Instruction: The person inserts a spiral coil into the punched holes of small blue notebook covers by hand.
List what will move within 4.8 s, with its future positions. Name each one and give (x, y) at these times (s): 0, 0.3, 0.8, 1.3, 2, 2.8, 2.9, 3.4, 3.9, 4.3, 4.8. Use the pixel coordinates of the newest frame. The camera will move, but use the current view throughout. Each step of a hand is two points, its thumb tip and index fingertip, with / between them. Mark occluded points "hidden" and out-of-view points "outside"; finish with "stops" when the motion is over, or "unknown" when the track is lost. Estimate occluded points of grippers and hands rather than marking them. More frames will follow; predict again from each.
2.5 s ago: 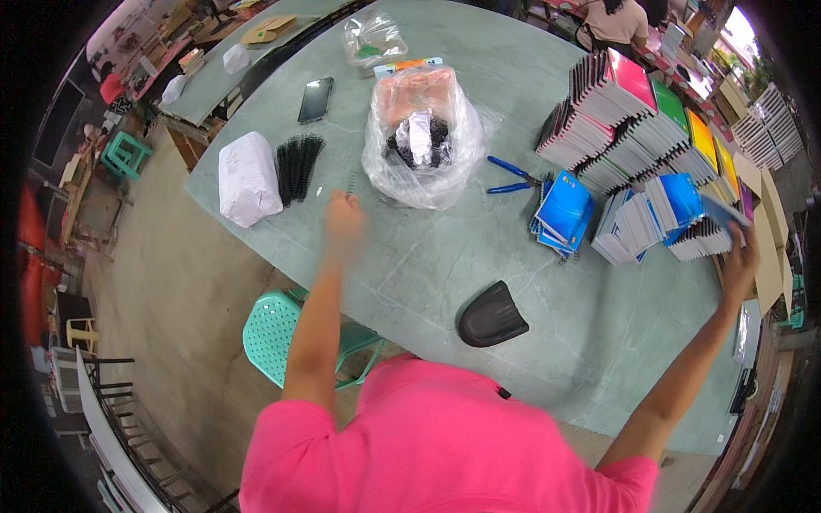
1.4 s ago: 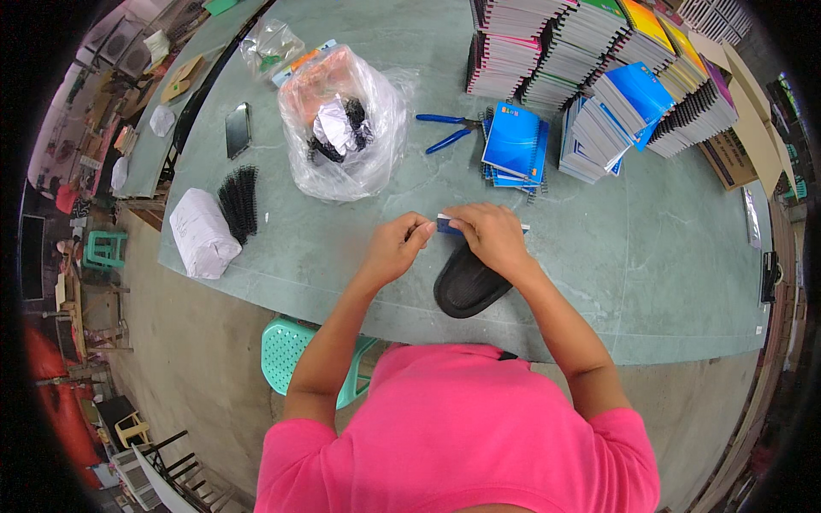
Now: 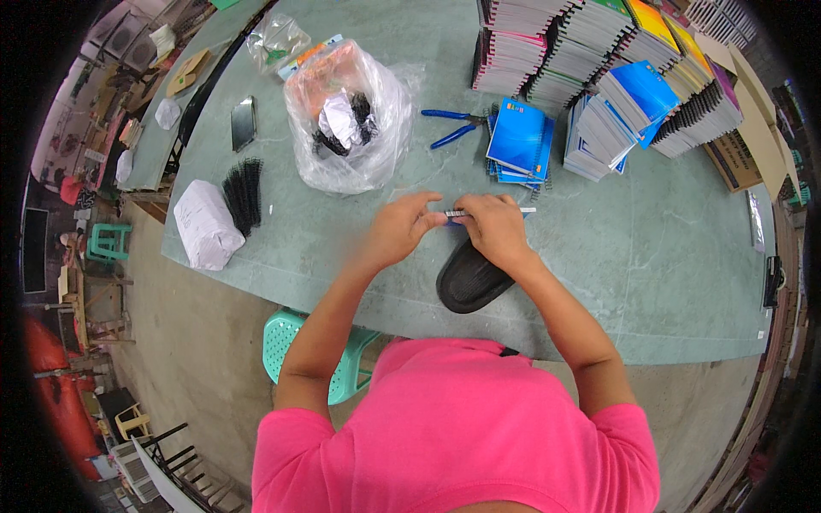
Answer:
black rubber pad: (472, 278) (472, 278) (470, 282) (450, 234) (465, 205) (480, 211) (486, 227) (492, 219) (485, 219) (469, 281) (469, 281)
small blue notebook: (489, 217) (489, 211) (490, 211) (492, 216) (506, 214) (504, 226) (511, 229) (506, 235) (496, 233) (490, 233) (487, 229)
black spiral coil: (417, 217) (413, 209) (417, 204) (438, 183) (469, 183) (471, 209) (469, 198) (466, 204) (463, 216) (461, 224) (457, 219)
left hand: (439, 222)/(431, 210) (455, 239)/(448, 216) (464, 281)/(458, 247) (436, 238)/(450, 206) (453, 222)/(459, 186) (466, 214)/(477, 181) (467, 233)/(482, 206) (480, 226)/(490, 195) (471, 231)/(482, 202) (486, 246)/(489, 225) (482, 230)/(480, 215)
right hand: (455, 221)/(462, 209) (458, 210)/(462, 197) (462, 213)/(467, 200) (497, 215)/(499, 202) (513, 220)/(512, 207) (517, 225)/(516, 214) (520, 233)/(519, 222) (509, 239)/(506, 222) (500, 244)/(494, 227) (503, 240)/(498, 227) (506, 231)/(504, 221)

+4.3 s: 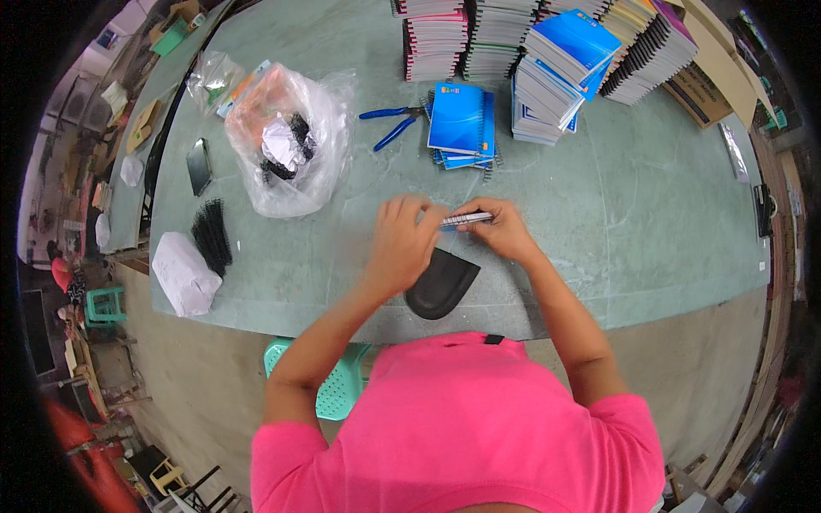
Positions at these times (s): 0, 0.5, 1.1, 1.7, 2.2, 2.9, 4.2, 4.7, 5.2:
small blue notebook: (449, 223) (445, 220) (436, 217) (435, 222) (430, 220) (428, 219) (438, 218) (443, 206) (437, 210)
black spiral coil: (416, 222) (412, 217) (402, 216) (401, 216) (397, 215) (393, 217) (402, 215) (396, 203) (395, 213)
left hand: (444, 238)/(442, 217) (438, 223)/(432, 208) (436, 219)/(435, 202) (438, 215)/(432, 212) (433, 215)/(428, 199) (423, 225)/(419, 199) (428, 225)/(427, 207) (405, 225)/(397, 200) (379, 220)/(378, 205)
right hand: (463, 227)/(456, 216) (465, 218)/(461, 208) (460, 206)/(449, 203) (457, 204)/(444, 204) (446, 206)/(439, 203) (441, 217)/(437, 205) (448, 219)/(448, 209) (458, 206)/(458, 195) (453, 208)/(452, 195)

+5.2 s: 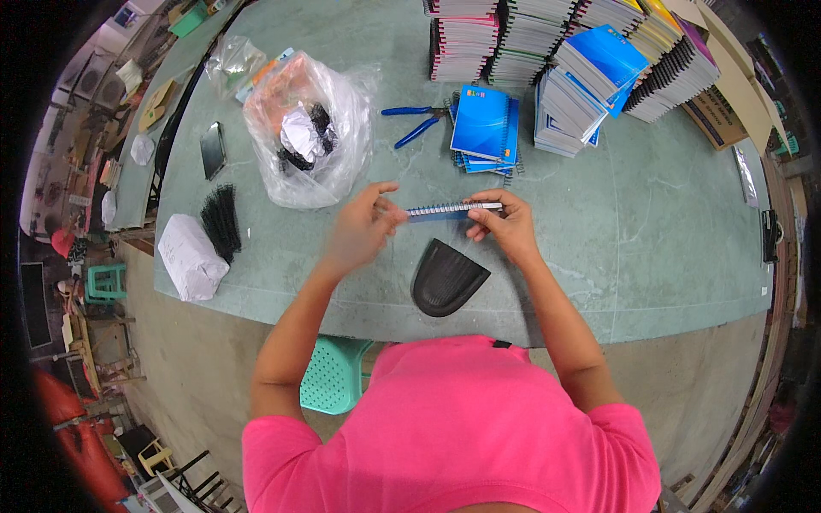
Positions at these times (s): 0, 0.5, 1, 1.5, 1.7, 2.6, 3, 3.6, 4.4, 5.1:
small blue notebook: (454, 212) (444, 209) (447, 214) (446, 216) (445, 215) (450, 215) (447, 214) (441, 218) (485, 120) (482, 125)
black spiral coil: (413, 212) (416, 207) (419, 207) (420, 206) (422, 211) (434, 208) (436, 203) (435, 203) (460, 115) (457, 120)
left hand: (396, 218)/(396, 203) (443, 215)/(447, 195) (448, 212)/(448, 191) (449, 215)/(447, 202) (455, 215)/(455, 197) (454, 220)/(454, 203) (468, 210)/(463, 199) (482, 225)/(484, 205) (410, 195)/(403, 173) (367, 226)/(361, 218)
right hand: (471, 211)/(470, 198) (459, 212)/(456, 202) (462, 209)/(460, 197) (464, 210)/(462, 204) (464, 211)/(461, 208) (478, 211)/(475, 200) (484, 212)/(477, 203) (482, 216)/(477, 213) (464, 168)/(464, 150) (619, 101)/(614, 72)

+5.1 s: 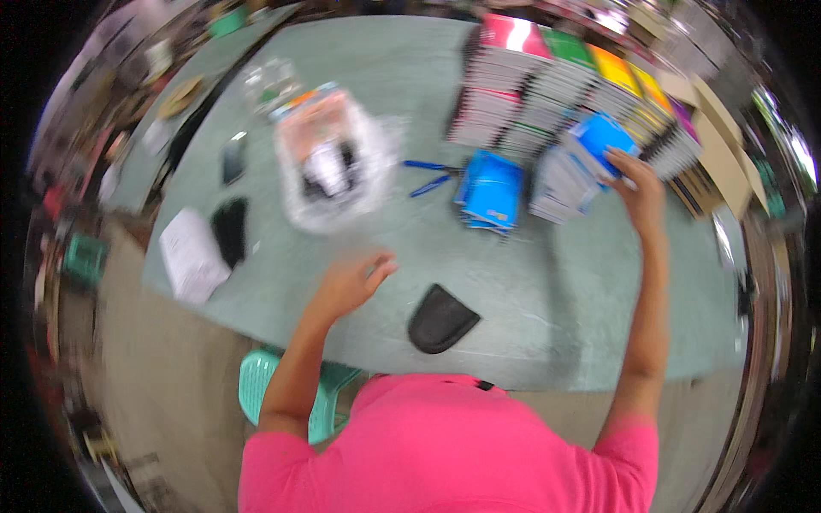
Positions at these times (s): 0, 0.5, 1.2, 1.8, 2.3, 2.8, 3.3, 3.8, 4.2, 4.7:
small blue notebook: (605, 141) (591, 126) (537, 179) (466, 264) (453, 264) (454, 266) (455, 269) (458, 268) (462, 265) (459, 259)
black spiral coil: hidden hidden hidden (220, 218) (363, 267) (380, 273) (382, 266) (389, 267) (391, 266) (400, 250)
left hand: (381, 260)/(377, 252) (252, 242)/(240, 239) (240, 240)/(232, 239) (221, 217)/(214, 222) (366, 271)/(370, 233) (410, 268)/(404, 266) (407, 264)/(406, 258) (417, 264)/(410, 247) (409, 268)/(407, 255) (444, 317)/(445, 291)
right hand: (613, 180)/(612, 155) (593, 150)/(596, 134) (549, 171)/(542, 161) (447, 265)/(448, 257) (428, 264)/(434, 261) (428, 264)/(425, 256) (430, 265)/(427, 258) (436, 267)/(432, 262) (430, 264)/(434, 253) (471, 258)/(471, 248)

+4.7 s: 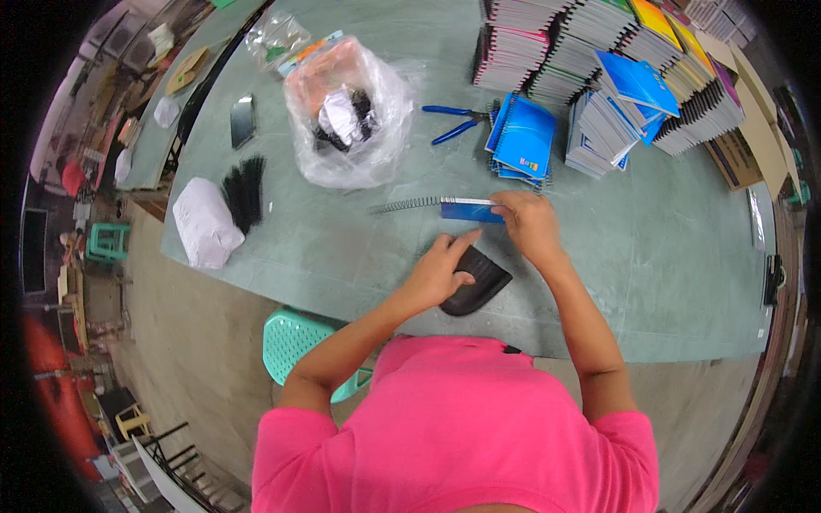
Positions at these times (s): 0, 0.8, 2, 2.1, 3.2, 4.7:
black rubber pad: (472, 281) (475, 226) (478, 287) (479, 288) (469, 278) (469, 278)
small blue notebook: (485, 212) (494, 219) (485, 232) (485, 231) (482, 231) (521, 126)
black spiral coil: (419, 203) (453, 203) (478, 224) (478, 223) (481, 218) (544, 137)
left hand: (470, 275)/(470, 246) (461, 230)/(475, 208) (488, 268)/(482, 246) (487, 269)/(482, 247) (524, 242)/(530, 231) (504, 161)/(519, 141)
right hand: (498, 210)/(498, 199) (510, 221)/(509, 209) (509, 240)/(503, 224) (509, 240)/(504, 224) (514, 241)/(510, 238) (639, 106)/(651, 87)

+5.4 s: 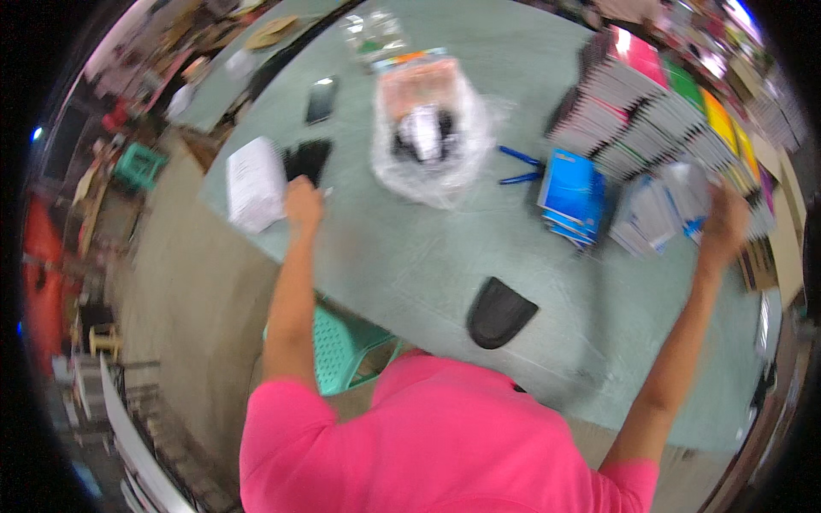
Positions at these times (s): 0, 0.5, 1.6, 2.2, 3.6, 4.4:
small blue notebook: (690, 192) (708, 162) (520, 259) (519, 261) (528, 259) (530, 260)
black spiral coil: hidden (297, 169) (370, 183) (449, 252) (459, 250) (461, 247)
left hand: (314, 191)/(305, 187) (300, 178)/(286, 180) (375, 192)/(384, 173) (476, 249)/(470, 244) (480, 254)/(473, 253) (473, 265)/(469, 250)
right hand: (714, 191)/(718, 179) (716, 167)/(720, 163) (502, 251)/(504, 243) stops

